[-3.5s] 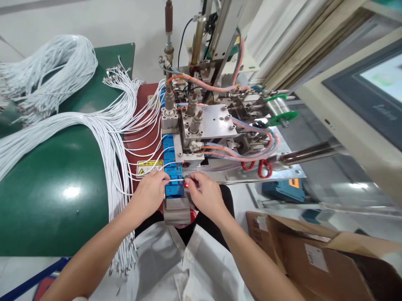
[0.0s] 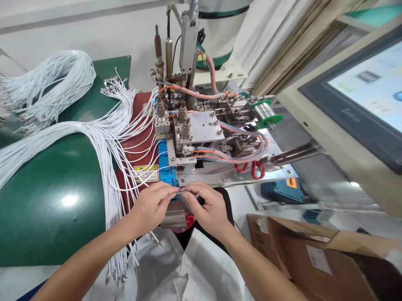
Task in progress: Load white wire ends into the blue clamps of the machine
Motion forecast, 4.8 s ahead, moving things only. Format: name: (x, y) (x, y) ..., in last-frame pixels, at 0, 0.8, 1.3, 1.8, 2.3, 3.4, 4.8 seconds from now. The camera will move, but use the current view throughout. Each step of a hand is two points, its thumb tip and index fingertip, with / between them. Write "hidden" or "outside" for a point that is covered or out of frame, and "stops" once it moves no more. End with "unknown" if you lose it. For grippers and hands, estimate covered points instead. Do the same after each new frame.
white wire: (175, 192) (171, 187) (171, 187) (169, 183) (171, 188) (169, 183) (168, 184)
left hand: (172, 194)/(180, 191) (176, 187)/(180, 197) (174, 187)/(177, 187) (171, 185)/(176, 186) (170, 191)/(174, 196) (161, 186)/(168, 185) (158, 186)/(166, 187)
right hand: (187, 193)/(182, 195) (182, 186)/(177, 187) (180, 185)/(178, 188) (177, 182)/(175, 184) (179, 185)/(181, 195) (185, 183)/(184, 188) (183, 182)/(183, 188)

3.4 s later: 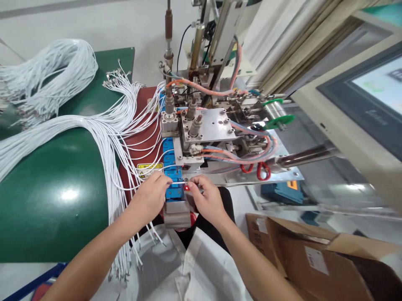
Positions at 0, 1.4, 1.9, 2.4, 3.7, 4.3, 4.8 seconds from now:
white wire: (175, 182) (173, 183) (174, 183) (174, 183) (174, 183) (166, 167) (166, 167)
left hand: (166, 185)/(174, 184) (162, 185)/(171, 187) (161, 186)/(170, 186) (163, 185)/(170, 186) (163, 187)/(170, 188) (161, 201)/(167, 201) (171, 218)/(171, 223)
right hand: (191, 182)/(189, 187) (189, 182)/(189, 188) (188, 182)/(188, 188) (189, 182)/(188, 184) (187, 176)/(189, 188) (205, 173)/(200, 184) (206, 180)/(203, 195)

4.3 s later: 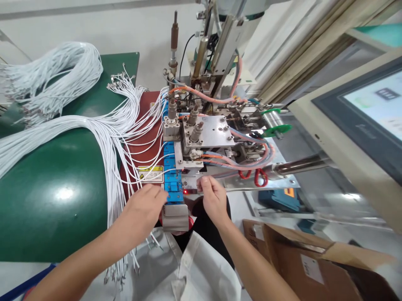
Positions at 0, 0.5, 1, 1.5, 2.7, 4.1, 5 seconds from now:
white wire: hidden (147, 199) (179, 193) (181, 192) (177, 189) (173, 189) (177, 190)
left hand: (160, 203)/(167, 203) (171, 221)/(170, 226) (176, 195)/(182, 192) (180, 195)/(185, 192) (175, 191)/(179, 192) (171, 191)/(175, 195) (174, 193)/(178, 195)
right hand: (205, 177)/(200, 189) (205, 184)/(203, 199) (191, 196)/(188, 197) (191, 188)/(188, 194) (184, 187)/(182, 193) (180, 188)/(178, 191) (185, 188)/(184, 192)

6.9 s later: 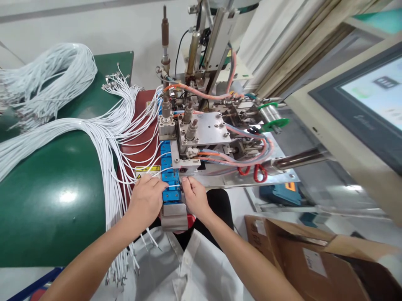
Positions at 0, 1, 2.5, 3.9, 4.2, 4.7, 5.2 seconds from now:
white wire: (171, 185) (174, 186) (164, 170) stops
white wire: hidden hidden (140, 203) (181, 195) stops
left hand: (161, 187)/(168, 187) (159, 191)/(179, 185) (149, 233)/(146, 238) (179, 198)/(183, 198) (177, 195)/(180, 198) (177, 195)/(180, 195) (178, 198)/(181, 200)
right hand: (184, 178)/(188, 191) (184, 177)/(188, 190) (205, 179)/(202, 193) (187, 194)/(188, 199) (186, 192)/(185, 196) (187, 192)/(185, 195) (188, 194)/(188, 200)

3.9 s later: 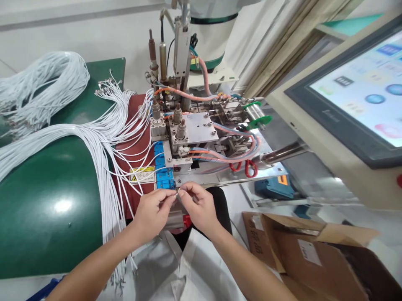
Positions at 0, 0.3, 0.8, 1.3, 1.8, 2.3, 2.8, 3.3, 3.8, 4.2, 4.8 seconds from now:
white wire: (175, 193) (174, 191) (173, 190) (173, 193) (171, 190) (172, 195) (169, 191) (170, 188) (167, 184) stops
left hand: (173, 196)/(177, 196) (171, 193)/(174, 196) (171, 193)/(174, 194) (172, 196)/(175, 198) (171, 193)/(173, 195) (171, 201)/(176, 203) (168, 194)/(170, 194) (168, 192)/(172, 190) (159, 186)/(165, 187) stops
right hand: (181, 191)/(181, 197) (179, 190)/(179, 194) (180, 190)/(179, 193) (181, 191)/(182, 197) (178, 190)/(178, 194) (182, 197)/(181, 200) (174, 191)/(174, 195) (179, 188)/(178, 193) (180, 185)/(178, 188) (177, 178)/(178, 186) (177, 180)/(177, 185)

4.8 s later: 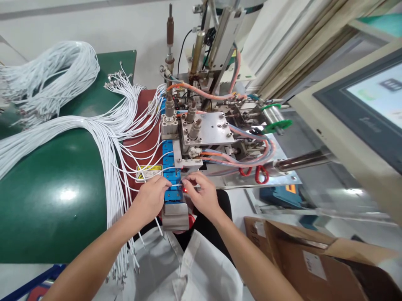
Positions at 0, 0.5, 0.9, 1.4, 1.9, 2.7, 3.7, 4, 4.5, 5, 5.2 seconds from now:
white wire: (175, 185) (174, 186) (167, 169) stops
white wire: hidden hidden hidden (154, 196) (180, 194) (180, 189) (179, 193) (177, 196) (178, 191) (177, 190) (176, 187)
left hand: (165, 186)/(172, 187) (166, 186)/(171, 186) (165, 189)/(170, 184) (162, 215)/(162, 221) (181, 195)/(186, 186) (177, 192)/(180, 191) (176, 194)/(182, 195) (175, 199)/(180, 201) (176, 194)/(179, 193) (172, 193)/(177, 186) (167, 189)/(174, 190)
right hand: (185, 181)/(185, 186) (185, 177)/(189, 191) (196, 174)/(193, 183) (209, 178)/(204, 191) (193, 193)/(190, 195) (187, 190)/(186, 194) (187, 192)/(188, 197) (185, 195)/(186, 202) (185, 190)/(184, 191) (189, 188)/(186, 192) (188, 186)/(186, 190)

